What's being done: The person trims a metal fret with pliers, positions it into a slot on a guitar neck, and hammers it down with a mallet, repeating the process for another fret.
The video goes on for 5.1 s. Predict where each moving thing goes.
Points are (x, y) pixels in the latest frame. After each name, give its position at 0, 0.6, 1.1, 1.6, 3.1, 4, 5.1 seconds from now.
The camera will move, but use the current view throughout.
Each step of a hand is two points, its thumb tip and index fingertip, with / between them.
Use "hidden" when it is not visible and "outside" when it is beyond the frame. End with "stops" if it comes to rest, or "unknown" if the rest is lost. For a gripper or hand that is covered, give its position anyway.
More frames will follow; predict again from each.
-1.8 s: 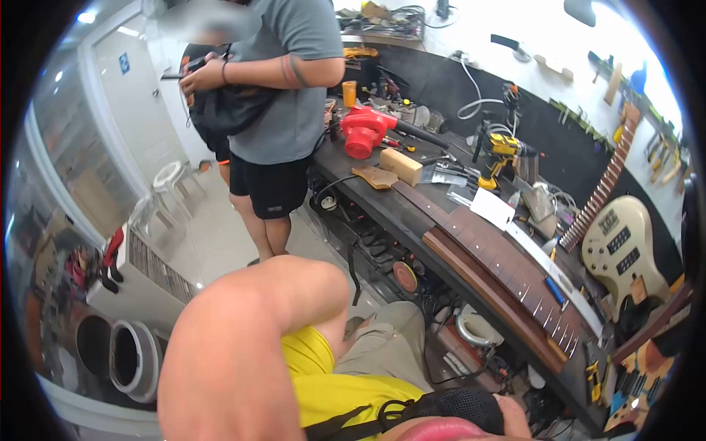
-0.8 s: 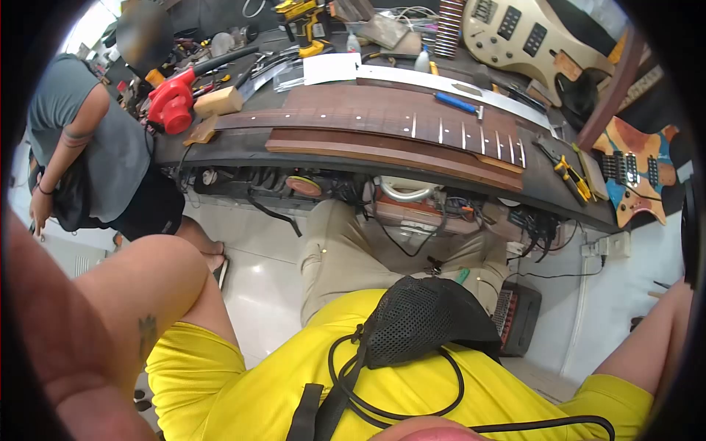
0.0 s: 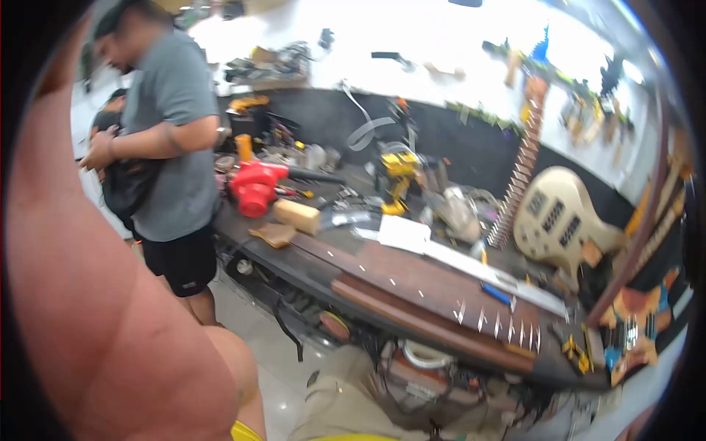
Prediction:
right hand: (638, 333)/(641, 308) (638, 335)/(645, 309) (645, 348)/(656, 320) unknown

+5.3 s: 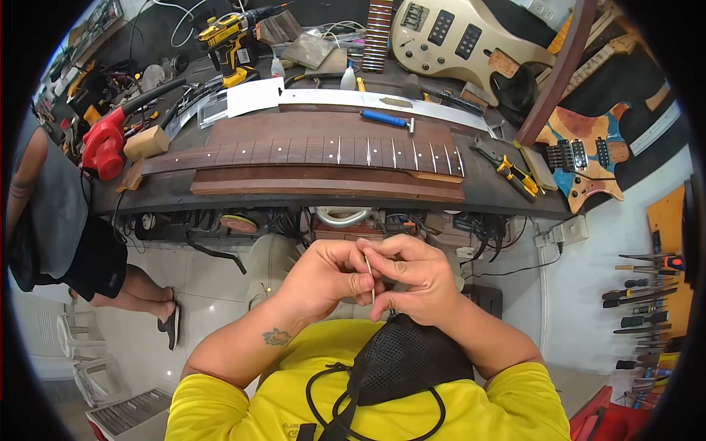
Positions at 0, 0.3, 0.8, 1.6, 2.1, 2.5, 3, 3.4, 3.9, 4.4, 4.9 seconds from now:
metal fret wire: (370, 278) (367, 286) (325, 251) (402, 214) (440, 217) (403, 199) (425, 261) (374, 216) (384, 201) (384, 210) (381, 213)
yellow and black pliers: (509, 170) (509, 170) (503, 162) (497, 225) (453, 241) (443, 242) (418, 236) (445, 225) (412, 245) (409, 249) (407, 251)
left hand: (372, 276)/(366, 276) (371, 286)/(365, 284) (323, 250)/(319, 244) (395, 223)/(405, 215) (421, 233)/(439, 208) (389, 212)/(400, 205) (421, 239)/(432, 238) (375, 219)/(387, 214) (371, 210)/(381, 197) (369, 227)/(375, 213) (368, 230)/(374, 215)
right hand: (369, 308)/(361, 250) (367, 308)/(358, 258) (497, 190)/(508, 171) (469, 269)/(482, 262) (438, 282)/(439, 275) (437, 285)/(428, 267) (410, 295)/(436, 247) (427, 282)/(437, 276) (405, 303)/(397, 269) (402, 298)/(410, 286) (403, 285)/(404, 254)

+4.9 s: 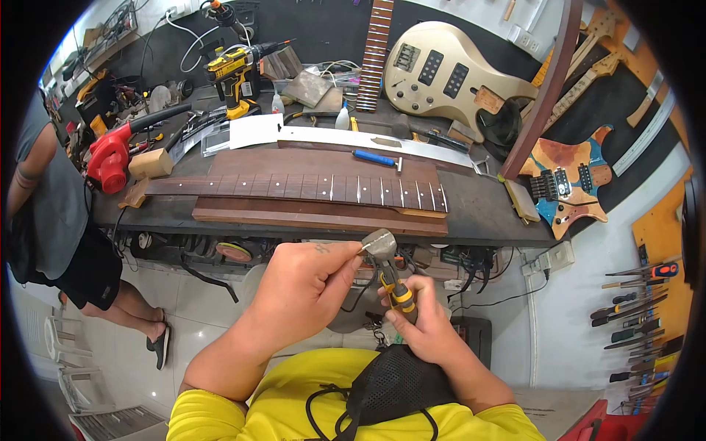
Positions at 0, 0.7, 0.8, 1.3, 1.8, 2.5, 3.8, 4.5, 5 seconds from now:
metal fret wire: (367, 245) (359, 267) (358, 270) (356, 277) (356, 276) hidden (348, 256) stops
yellow and black pliers: (393, 281) (388, 291) (388, 292) (387, 294) (386, 294) (368, 289) (382, 287) (382, 290) (376, 290)
left hand: (355, 259)/(361, 247) (354, 289)/(401, 255) (356, 291)/(400, 258) (358, 295)/(399, 261) (358, 293)/(398, 260) (343, 243)/(353, 224) (342, 267)/(350, 250) (336, 299)/(394, 251) (331, 295)/(395, 248)
right hand: (388, 312)/(389, 283) (387, 331)/(371, 309) (387, 332)/(371, 309) (384, 332)/(368, 312) (381, 332)/(366, 311) (385, 335)/(352, 298) (398, 326)/(379, 294) (388, 331)/(369, 304) (382, 330)/(364, 301)

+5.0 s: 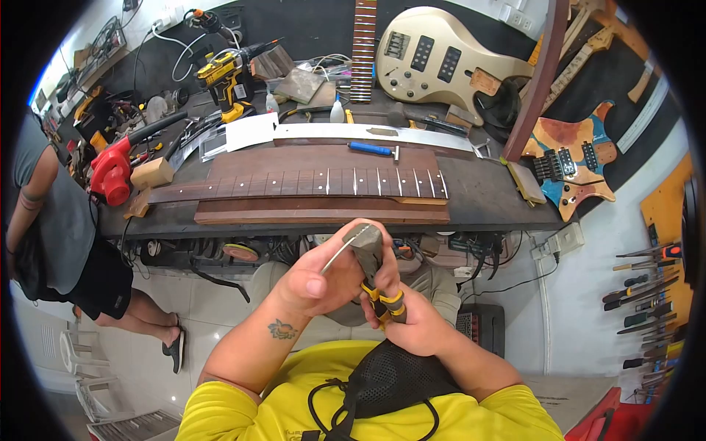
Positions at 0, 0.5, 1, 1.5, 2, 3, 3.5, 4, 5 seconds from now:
metal fret wire: (340, 252) (360, 256) (375, 258) (392, 255) (400, 245) (437, 183) stops
yellow and black pliers: (377, 282) (405, 293) (501, 190) (496, 212) stops
left hand: (319, 290)/(387, 239) (330, 278)/(332, 308) (364, 242)/(376, 244) (383, 240)/(396, 243) (393, 234)/(412, 229) unknown
right hand: (385, 322)/(364, 293) (427, 312)/(416, 262) (500, 206)/(519, 190) (407, 284)/(399, 220) (410, 268)/(398, 215) (442, 197)/(434, 167) stops

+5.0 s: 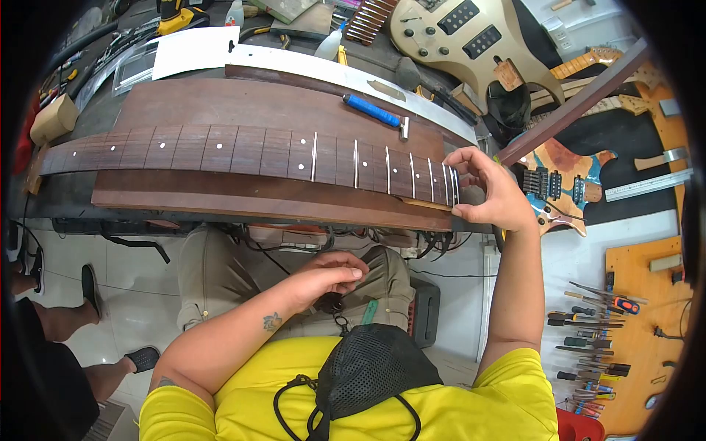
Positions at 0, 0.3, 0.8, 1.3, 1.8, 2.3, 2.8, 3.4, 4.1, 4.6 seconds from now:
left hand: (358, 270)/(367, 268) (358, 270)/(365, 268) (355, 270)/(363, 268) (352, 270)/(358, 268) (340, 261)/(348, 259) (339, 261)/(346, 259) (347, 268)/(351, 264) (345, 274)/(342, 269) (346, 290)/(343, 280) (409, 269)/(424, 248)

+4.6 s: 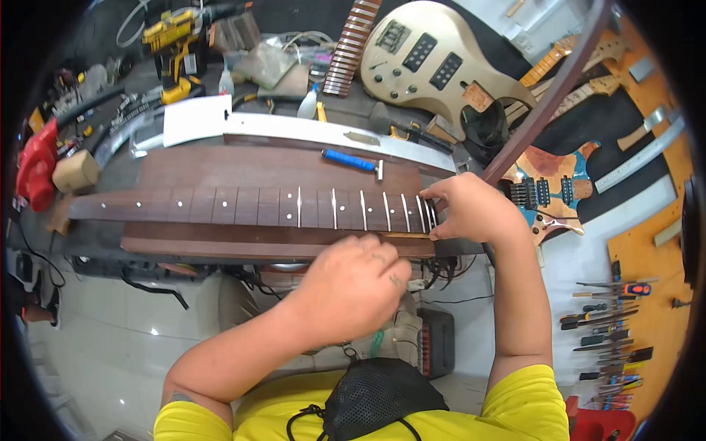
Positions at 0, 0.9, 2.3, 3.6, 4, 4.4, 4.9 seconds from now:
metal fret wire: (428, 216) (445, 218) (428, 215) (412, 209) (414, 218) stops
black rubber mallet: (397, 125) (397, 125) (500, 219) (458, 206) (466, 209) (469, 205) (456, 227)
left hand: (389, 291)/(399, 271) (404, 233)/(428, 214) (403, 234)/(426, 215) (398, 228)/(420, 213) (409, 228)/(412, 187) stops
right hand: (439, 231)/(426, 190) (443, 228)/(434, 189) (503, 243)/(503, 204) (469, 234)/(470, 194) (470, 246)/(475, 202) (473, 245)/(483, 202) (473, 263)/(479, 216)

